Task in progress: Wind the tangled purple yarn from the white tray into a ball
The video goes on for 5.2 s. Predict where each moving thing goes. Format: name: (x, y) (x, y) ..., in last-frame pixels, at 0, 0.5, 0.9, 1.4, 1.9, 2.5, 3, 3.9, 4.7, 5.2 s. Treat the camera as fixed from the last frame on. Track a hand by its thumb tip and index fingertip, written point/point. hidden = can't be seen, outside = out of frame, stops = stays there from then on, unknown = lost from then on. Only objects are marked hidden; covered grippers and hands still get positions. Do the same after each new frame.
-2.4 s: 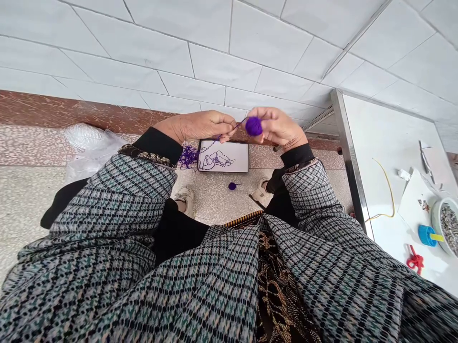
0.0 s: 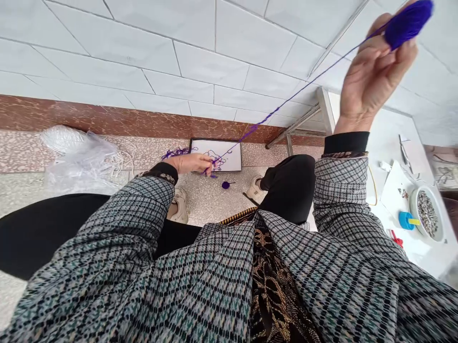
purple yarn ball: (408, 23) outside outside outside (262, 67) (325, 22) outside (249, 74) (237, 97) (240, 118)
right hand: (263, 131)/(298, 137) outside unknown

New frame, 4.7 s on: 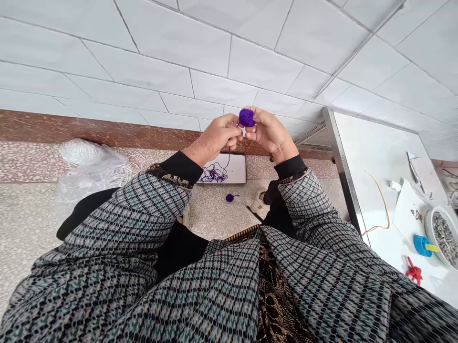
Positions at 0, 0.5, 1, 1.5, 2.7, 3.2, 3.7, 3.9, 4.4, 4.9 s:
purple yarn ball: (246, 117) (248, 136) (243, 146) (235, 143) (243, 145) (245, 144) (242, 150) (259, 128) (259, 138) (249, 142)
left hand: (243, 132)/(240, 126) (234, 126)/(233, 128) (240, 127)/(226, 139) (237, 126)/(224, 135) (234, 139)/(223, 148) (239, 145)/(228, 152) (241, 153)/(228, 157) (240, 148)/(226, 154) (236, 147)/(227, 154) (234, 142)/(225, 148)
right hand: (241, 114)/(244, 112) (248, 136)/(243, 133) (239, 146)/(233, 143) (223, 141)/(235, 144) (245, 150)/(241, 138) (238, 146)/(243, 137) (233, 153)/(239, 140) (257, 130)/(252, 121) (255, 139)/(251, 131) (247, 149)/(242, 136)

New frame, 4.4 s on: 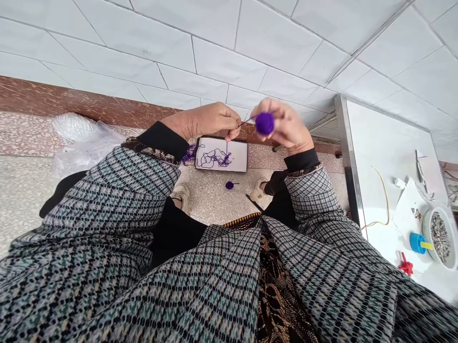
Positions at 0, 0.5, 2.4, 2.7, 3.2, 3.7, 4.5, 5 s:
purple yarn ball: (265, 123) (253, 127) (373, 98) (379, 92) (383, 92) (311, 89) (226, 89) (369, 75)
left hand: (239, 132)/(229, 139) (237, 126)/(227, 132) (239, 132)/(236, 123) (275, 156)/(269, 162) (183, 159)/(175, 165) (148, 90)/(145, 80) (227, 102)/(228, 93) unknown
right hand: (261, 123)/(256, 115) (251, 134)/(246, 120) (377, 91)/(364, 86) (381, 88)/(375, 86) (389, 98)/(405, 85) (310, 96)/(302, 81) (223, 91)/(218, 86) (355, 96)/(351, 95)

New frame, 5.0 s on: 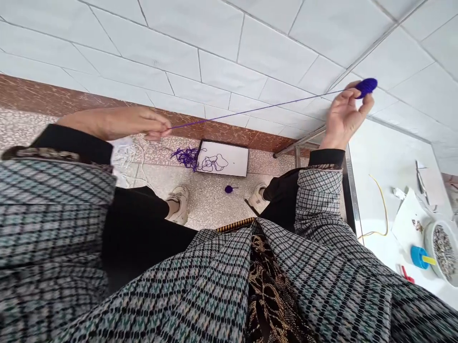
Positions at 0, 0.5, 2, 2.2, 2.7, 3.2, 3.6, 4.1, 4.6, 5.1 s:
purple yarn ball: (366, 87) (348, 89) (244, 115) (240, 116) (254, 96) (260, 118) (345, 81) (315, 84) (252, 96) (240, 132)
right hand: (353, 106)/(350, 105) (360, 93)/(362, 96) (236, 109)/(243, 109) (234, 109)/(240, 112) (247, 87)/(254, 97) (257, 109)/(251, 105) (337, 81)/(338, 82) (310, 88)/(318, 87) (245, 92)/(251, 90) (235, 132)/(238, 127)

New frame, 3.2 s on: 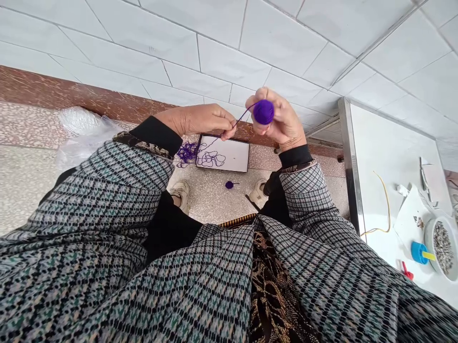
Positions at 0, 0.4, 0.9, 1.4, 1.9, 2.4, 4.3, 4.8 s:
purple yarn ball: (263, 111) (354, 72) (322, 76) (255, 87) (241, 127) (245, 120) (374, 94) (403, 103)
left hand: (232, 135)/(224, 139) (227, 153)/(216, 157) unknown
right hand: (261, 102)/(254, 98) (345, 73)/(346, 74) (317, 80)/(325, 79) (249, 83)/(253, 82) (237, 126)/(239, 121) (241, 121)/(244, 111) (373, 103)/(378, 89) (395, 111)/(396, 124)

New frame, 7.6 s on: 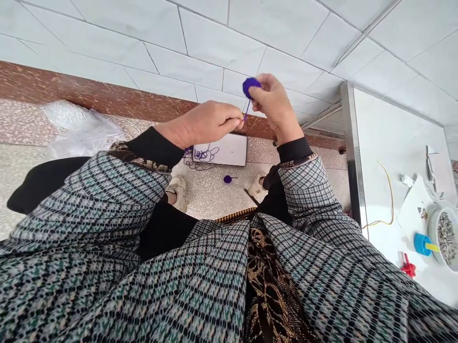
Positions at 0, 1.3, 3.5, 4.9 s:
purple yarn ball: (251, 88) (252, 97) (316, 87) (406, 103)
left hand: (237, 121)/(235, 131) (231, 123)/(220, 130) unknown
right hand: (245, 90)/(254, 84) (235, 87)/(245, 83) (317, 57)/(293, 65) (330, 132)/(359, 126)

